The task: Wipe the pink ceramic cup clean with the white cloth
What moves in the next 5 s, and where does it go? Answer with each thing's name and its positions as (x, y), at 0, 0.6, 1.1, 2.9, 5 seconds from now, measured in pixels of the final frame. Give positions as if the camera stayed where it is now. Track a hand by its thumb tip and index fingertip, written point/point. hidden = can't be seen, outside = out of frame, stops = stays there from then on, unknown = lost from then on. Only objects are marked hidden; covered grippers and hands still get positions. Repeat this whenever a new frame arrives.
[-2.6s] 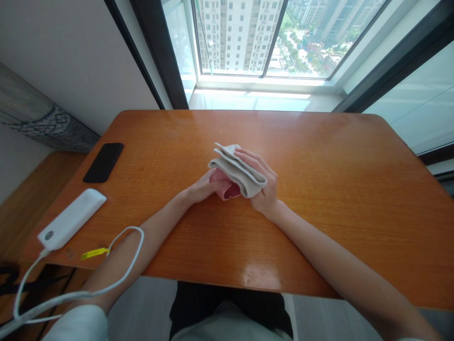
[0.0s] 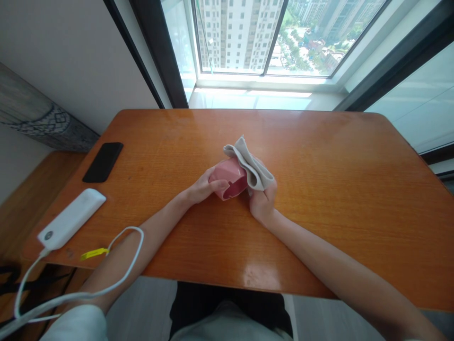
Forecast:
pink ceramic cup: (229, 179) (222, 185) (219, 188) (230, 179) hidden
white cloth: (249, 164) (236, 173) (232, 174) (243, 160) (233, 177)
right hand: (253, 183)/(244, 157) (245, 198)/(237, 169) (238, 198)/(227, 172) (244, 167)/(239, 152) (234, 204)/(222, 181)

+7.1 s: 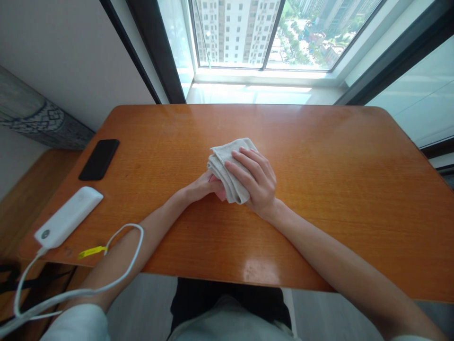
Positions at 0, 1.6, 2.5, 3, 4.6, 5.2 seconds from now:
pink ceramic cup: hidden (217, 182) (223, 185) (218, 184) (222, 190) (231, 170)
white cloth: (231, 168) (232, 167) (235, 170) (232, 168) (230, 168) (242, 151)
right hand: (231, 182)/(223, 167) (228, 186)/(226, 163) (239, 190)/(234, 161) (230, 191)/(227, 164) (229, 187)/(229, 164) (244, 156)/(236, 146)

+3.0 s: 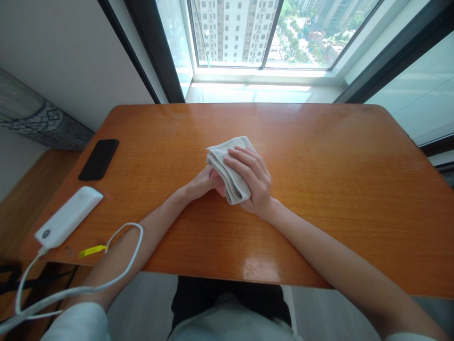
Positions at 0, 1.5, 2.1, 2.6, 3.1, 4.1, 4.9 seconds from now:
pink ceramic cup: (218, 183) (221, 189) (230, 168) (223, 182) (225, 178) (230, 171) (226, 181)
white cloth: (231, 167) (229, 167) (241, 150) (232, 164) (228, 168) (241, 152) (235, 160)
left hand: (229, 179)/(233, 166) (230, 182)/(233, 179) (224, 165)/(235, 157) (226, 181)/(232, 165) (228, 177)/(231, 165) (225, 173)/(234, 152) (225, 171)/(238, 164)
right hand: (229, 189)/(226, 162) (228, 186)/(228, 162) (243, 155)/(235, 145) (234, 178)/(226, 153) (232, 186)/(215, 164) (242, 159)/(235, 148) (242, 170)/(240, 149)

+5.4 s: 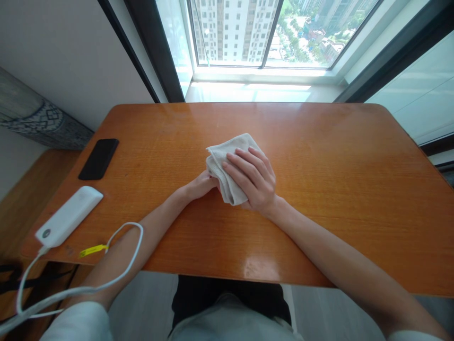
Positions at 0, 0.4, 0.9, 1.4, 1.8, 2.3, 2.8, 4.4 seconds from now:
white cloth: (232, 167) (233, 164) (245, 151) (243, 151) (242, 156) (233, 168) (235, 165) (230, 166)
right hand: (226, 192)/(220, 170) (238, 181)/(231, 154) (249, 156)/(243, 168) (248, 156)/(239, 156) (248, 166)/(242, 145) (229, 193)/(225, 172) (238, 179)/(233, 155) (239, 184)/(223, 158)

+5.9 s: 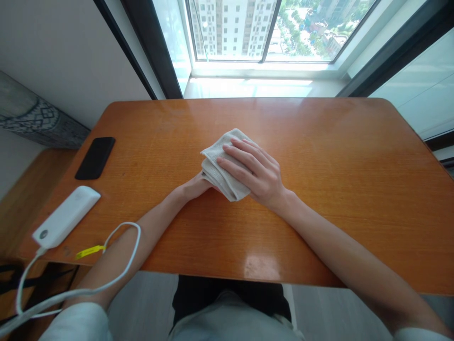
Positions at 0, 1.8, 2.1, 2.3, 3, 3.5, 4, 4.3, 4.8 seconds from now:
pink ceramic cup: hidden (232, 176) (230, 179) (231, 178) (231, 175) (232, 175) (228, 172) (225, 166) (227, 169)
white cloth: (228, 164) (242, 148) (239, 153) (226, 173) (243, 146) (243, 145) (242, 149) (244, 145) (240, 147)
right hand: (233, 173)/(216, 163) (253, 147)/(245, 164) (251, 158)/(232, 154) (226, 200)/(210, 172) (252, 148)/(239, 160) (252, 148)/(243, 163) (252, 162)/(236, 152) (253, 152)/(237, 156) (239, 150)/(235, 162)

